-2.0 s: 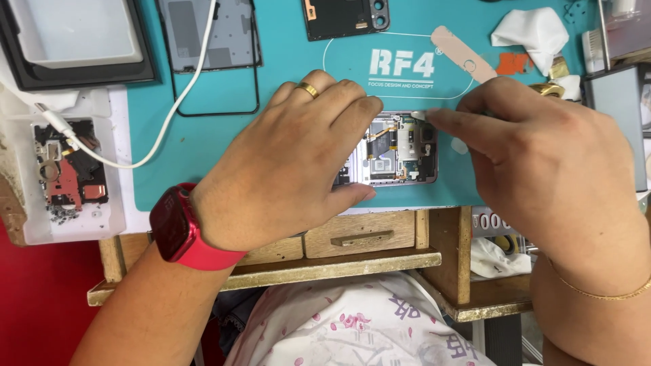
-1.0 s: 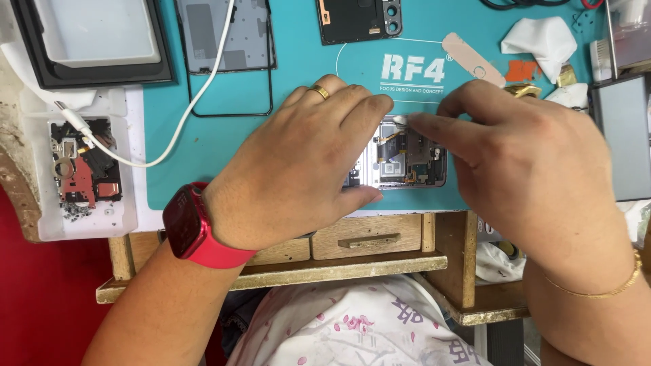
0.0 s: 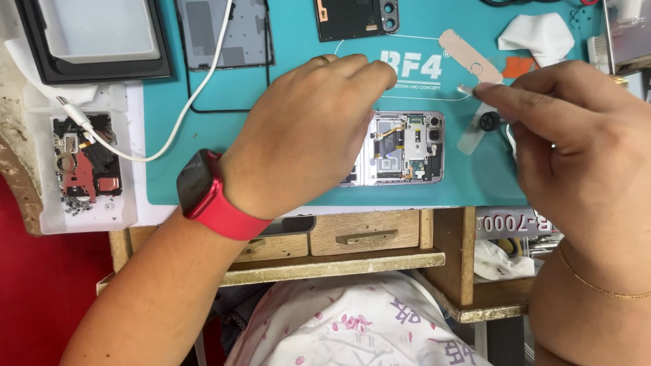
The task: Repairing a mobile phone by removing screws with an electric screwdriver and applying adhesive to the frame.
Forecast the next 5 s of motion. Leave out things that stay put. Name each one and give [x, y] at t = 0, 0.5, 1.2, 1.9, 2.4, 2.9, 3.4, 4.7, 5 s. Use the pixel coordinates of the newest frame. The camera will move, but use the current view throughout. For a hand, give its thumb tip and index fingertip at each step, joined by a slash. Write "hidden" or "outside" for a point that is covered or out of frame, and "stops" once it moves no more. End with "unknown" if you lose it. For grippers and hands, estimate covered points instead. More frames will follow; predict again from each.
small scraper blade with dark handle: [467, 90] [417, 101] [374, 114] [638, 163] hidden hidden hidden hidden hidden
B-7000 glue tube: [511, 222] [511, 222] [511, 222] [511, 222] [559, 250] [547, 259] [505, 289] [378, 79] [360, 101]
white glue cap with pin: hidden hidden hidden hidden hidden hidden [350, 229] [248, 231] [279, 247]
left hand: [337, 106]/[368, 105] [404, 87]/[397, 104] [257, 100]/[252, 116] unknown
right hand: [533, 106]/[482, 87] [490, 103]/[425, 102] [448, 117]/[390, 110] [637, 186]/[646, 180] [563, 248]/[552, 226] unknown

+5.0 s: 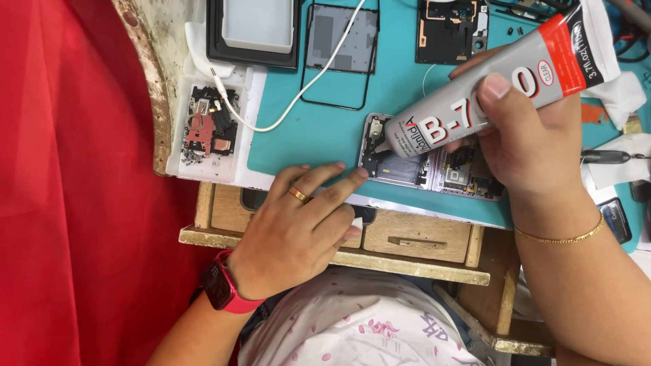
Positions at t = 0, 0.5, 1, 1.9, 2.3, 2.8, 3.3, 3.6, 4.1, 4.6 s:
B-7000 glue tube: [498, 94] [483, 101] [475, 101] [482, 90] [481, 91] [478, 96] [472, 101] [470, 105] stops
white glue cap with pin: [357, 224] [354, 218] [351, 216] [354, 211] [349, 209] stops
left hand: [359, 220]/[340, 221] [361, 215]/[337, 217] [354, 213]/[334, 217] [358, 212]/[332, 216] [348, 208]/[328, 214] stops
right hand: [482, 84]/[455, 82] [463, 93]/[445, 87] [452, 96]/[436, 94] [463, 79]/[450, 91] [464, 75]/[451, 100] [459, 84]/[450, 103] [446, 91]/[431, 121] [442, 97]/[428, 126] [444, 100]/[428, 117] [447, 101]/[434, 120]

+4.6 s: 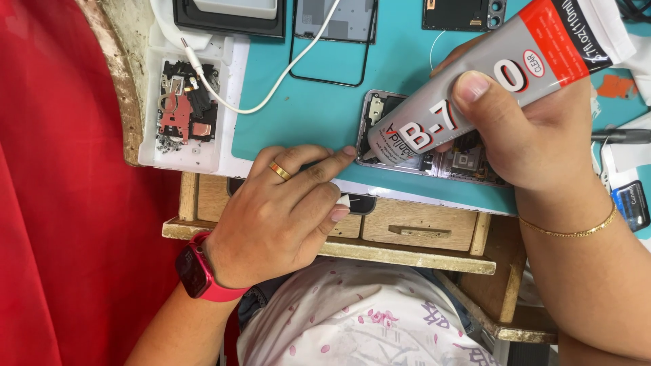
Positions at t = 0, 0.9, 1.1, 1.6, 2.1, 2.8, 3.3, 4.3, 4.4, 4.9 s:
B-7000 glue tube: [492, 86] [517, 96] [511, 96] [539, 111] [547, 114] [556, 120] [575, 125] [593, 118] [590, 123] [592, 108]
right hand: [462, 76]/[444, 99] [492, 81]/[489, 93] [485, 83]/[483, 96] [517, 92]/[512, 116] [529, 96]/[532, 86] [538, 102]/[529, 127] [557, 106]/[544, 133] [580, 90]/[549, 154] [575, 96]/[547, 152] [584, 87]/[546, 137]

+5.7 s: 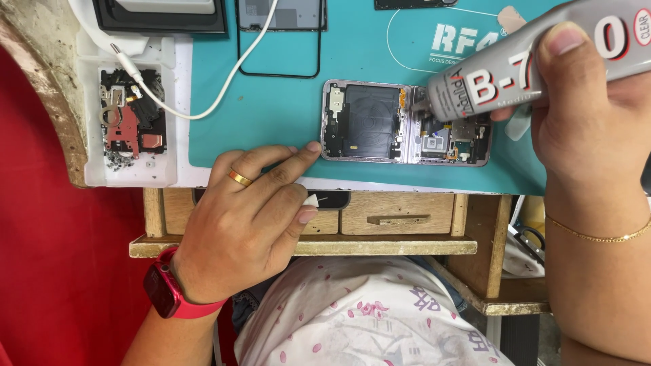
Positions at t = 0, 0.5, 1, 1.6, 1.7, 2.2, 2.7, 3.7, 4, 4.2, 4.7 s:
B-7000 glue tube: [554, 57] [556, 40] [551, 33] [520, 26] [516, 24] [495, 20] [479, 17] [454, 26] [452, 32] stops
right hand: [557, 34]/[527, 72] [566, 10]/[507, 35] [561, 3]/[524, 55] outside/[514, 42] outside/[507, 44] outside/[494, 39] outside/[473, 17] outside/[450, 22] outside/[453, 18] outside/[452, 26] [439, 0]/[452, 25]

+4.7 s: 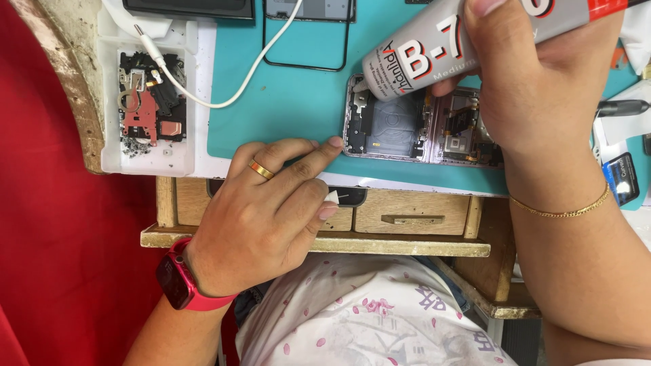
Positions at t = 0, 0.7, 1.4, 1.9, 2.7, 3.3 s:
B-7000 glue tube: [491, 33] [514, 46] [601, 113] [597, 107] [599, 96] [602, 88]
right hand: outside/[493, 23] [570, 1]/[555, 32] [593, 88]/[569, 128] [592, 83]/[569, 124] [595, 72]/[561, 117] [604, 65]/[564, 113]

